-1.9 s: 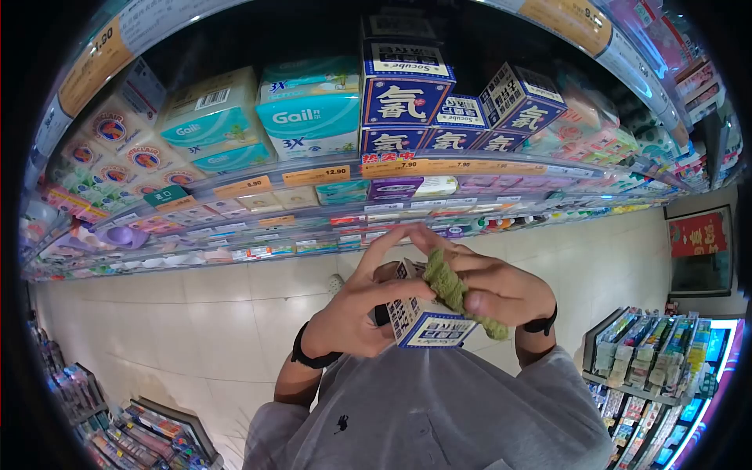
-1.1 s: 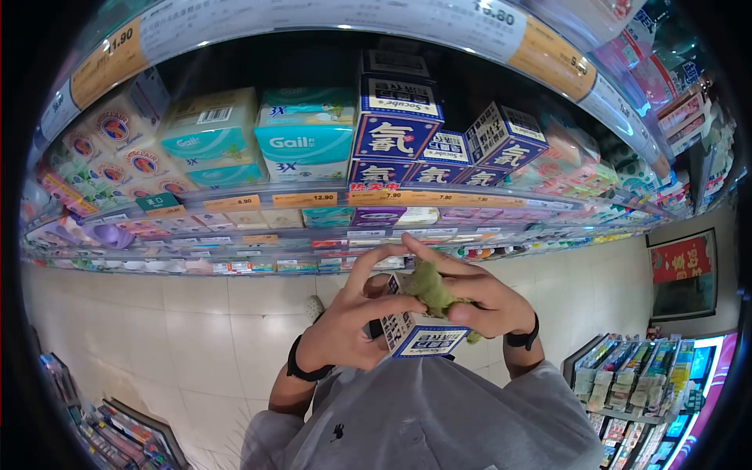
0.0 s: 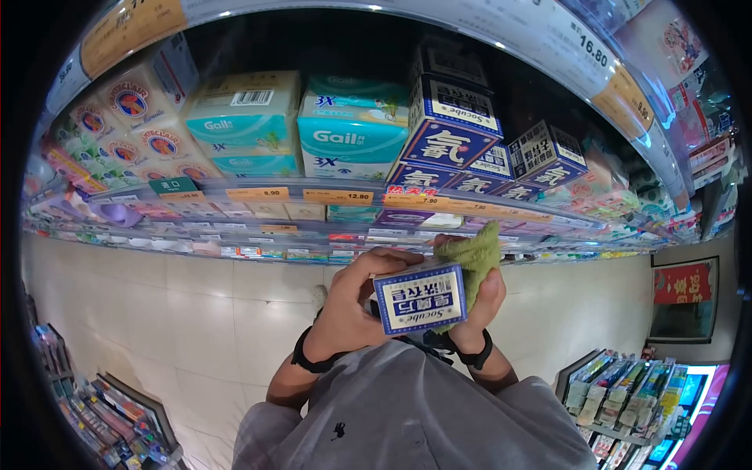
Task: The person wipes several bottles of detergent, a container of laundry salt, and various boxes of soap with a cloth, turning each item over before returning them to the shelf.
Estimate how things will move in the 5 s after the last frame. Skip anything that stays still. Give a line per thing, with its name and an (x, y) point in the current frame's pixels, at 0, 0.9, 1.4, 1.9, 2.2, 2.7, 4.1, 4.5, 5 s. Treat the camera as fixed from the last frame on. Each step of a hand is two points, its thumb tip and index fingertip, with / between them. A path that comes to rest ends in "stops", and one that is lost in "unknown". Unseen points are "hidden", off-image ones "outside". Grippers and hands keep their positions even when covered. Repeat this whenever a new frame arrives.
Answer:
green cleaning cloth: (475, 256) (403, 307) (375, 318) (451, 284) (458, 325) (452, 332) (531, 229) (533, 227) (522, 235)
blue Socube soap box: (419, 298) (335, 321) (340, 308) (382, 325) (402, 313) (460, 274) (548, 181) (548, 166) (533, 166)
left hand: (420, 323)/(407, 267) (373, 370)/(354, 284) (338, 350)/(351, 258) (371, 371)/(376, 284) (377, 350)/(386, 271) (418, 302)/(422, 256) (485, 257)/(495, 186) (496, 246)/(498, 170) (489, 236)/(486, 177)
right hand: (499, 275)/(459, 237) (376, 324)/(395, 297) (377, 325)/(375, 315) (445, 292)/(451, 277) (452, 315)/(458, 276) (450, 309)/(462, 280) (518, 207)/(542, 189) (523, 200)/(538, 193) (520, 198)/(524, 193)

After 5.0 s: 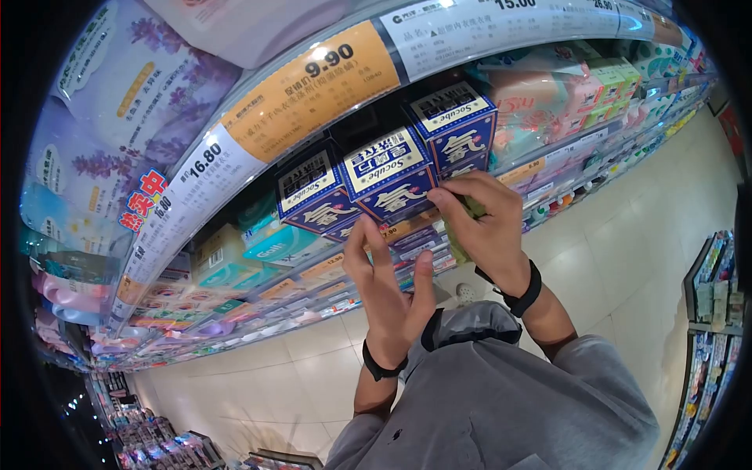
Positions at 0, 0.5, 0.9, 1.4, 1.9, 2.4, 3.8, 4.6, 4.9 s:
green cleaning cloth: (464, 230) (455, 236) (456, 230) (453, 234) (372, 306) (339, 309) (335, 418) (338, 350) (320, 355)
blue Socube soap box: (391, 180) (391, 175) (389, 169) (384, 159) stops
large teal Gail soap pack: (274, 235) (274, 235) (274, 235) (274, 235) (274, 235) (280, 237) (287, 376) (312, 335) (299, 340)
left hand: (421, 254)/(370, 213) (426, 261)/(381, 220) (428, 252)/(381, 209) (401, 268)/(376, 237) (284, 278)/(248, 248) (280, 296)/(259, 274) (309, 379)/(251, 361) (325, 369)/(311, 319) (312, 372)/(300, 323)
right hand: (439, 195)/(443, 185) (436, 199)/(439, 199) (434, 192)/(439, 193) (436, 201)/(444, 207) (362, 280)/(366, 286) (327, 280)/(335, 240) (334, 393)/(342, 383) (345, 366)/(325, 331) (329, 373)/(307, 334)

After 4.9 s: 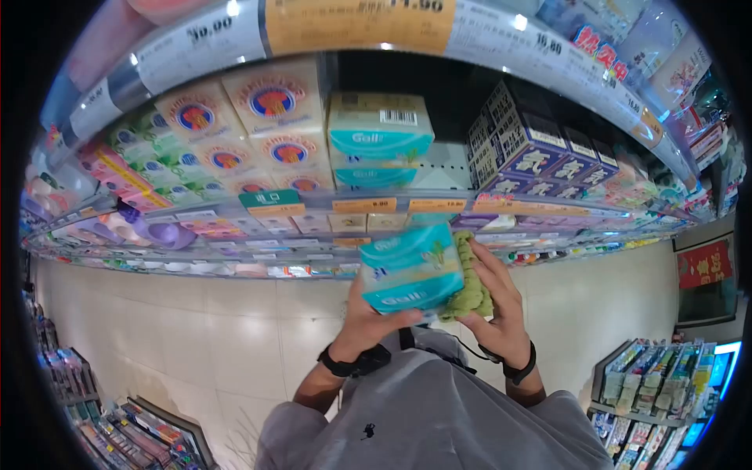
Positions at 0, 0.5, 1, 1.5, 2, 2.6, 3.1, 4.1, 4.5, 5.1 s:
green cleaning cloth: (469, 288) (420, 301) (457, 279) (400, 282) (432, 277) (414, 288) (478, 317) (473, 256) (476, 247) (481, 238)
large teal Gail soap pack: (411, 271) (370, 275) (403, 286) (375, 292) (398, 291) (390, 290) (446, 281) (468, 194) (472, 188) (470, 172)
left hand: (421, 314)/(402, 253) (373, 320)/(354, 261) (406, 329)/(376, 265) (383, 319)/(361, 265) (401, 317)/(386, 263) (386, 311)/(378, 262) (429, 305)/(403, 243) (442, 224)/(432, 170) (447, 209)/(428, 185) (451, 213)/(428, 186)
right hand: (458, 315)/(473, 258) (409, 323)/(421, 275) (445, 310)/(453, 253) (397, 320)/(389, 283) (428, 318)/(418, 287) (421, 317)/(402, 300) (476, 303)/(473, 288) (492, 243)/(488, 217) (496, 231)/(494, 206) (497, 228)/(507, 194)

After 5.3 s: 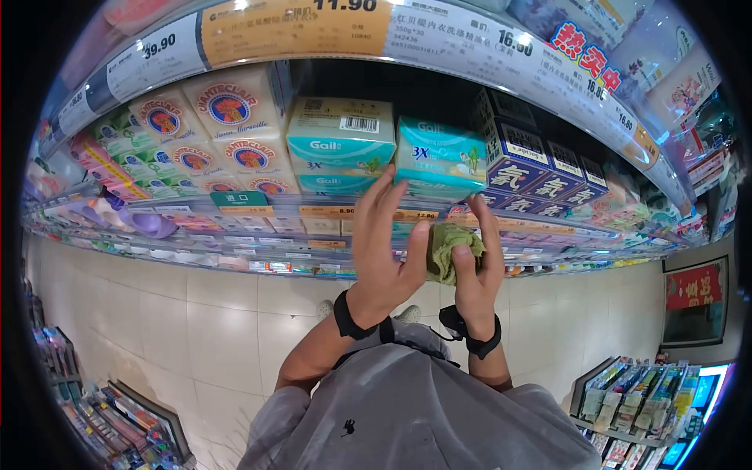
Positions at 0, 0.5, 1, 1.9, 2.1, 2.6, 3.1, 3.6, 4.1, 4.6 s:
green cleaning cloth: (449, 250) (427, 266) (387, 272) (396, 311) (401, 314) (418, 257) (381, 276) (393, 281) (411, 276) (347, 304)
beige and teal Gail soap pack: (341, 136) (341, 136) (341, 136) (360, 258) (362, 273) (380, 300) (355, 302) (356, 295) (367, 290) (330, 279)
left hand: (421, 223)/(402, 187) (389, 230)/(377, 212) (320, 205)/(322, 152) (341, 275)/(298, 243) (350, 297)/(319, 255) (387, 324)/(373, 274) (373, 319)/(351, 272) (367, 321)/(344, 271) (362, 321)/(344, 269) (303, 313)/(299, 272)
right hand: (457, 246)/(477, 200) (430, 258)/(434, 223) (399, 262)/(401, 229) (406, 306)/(419, 241) (435, 306)/(423, 248) (402, 299)/(398, 272) (397, 296)/(388, 265) (391, 317)/(386, 294) (404, 320)/(402, 301) (341, 338)/(324, 331)

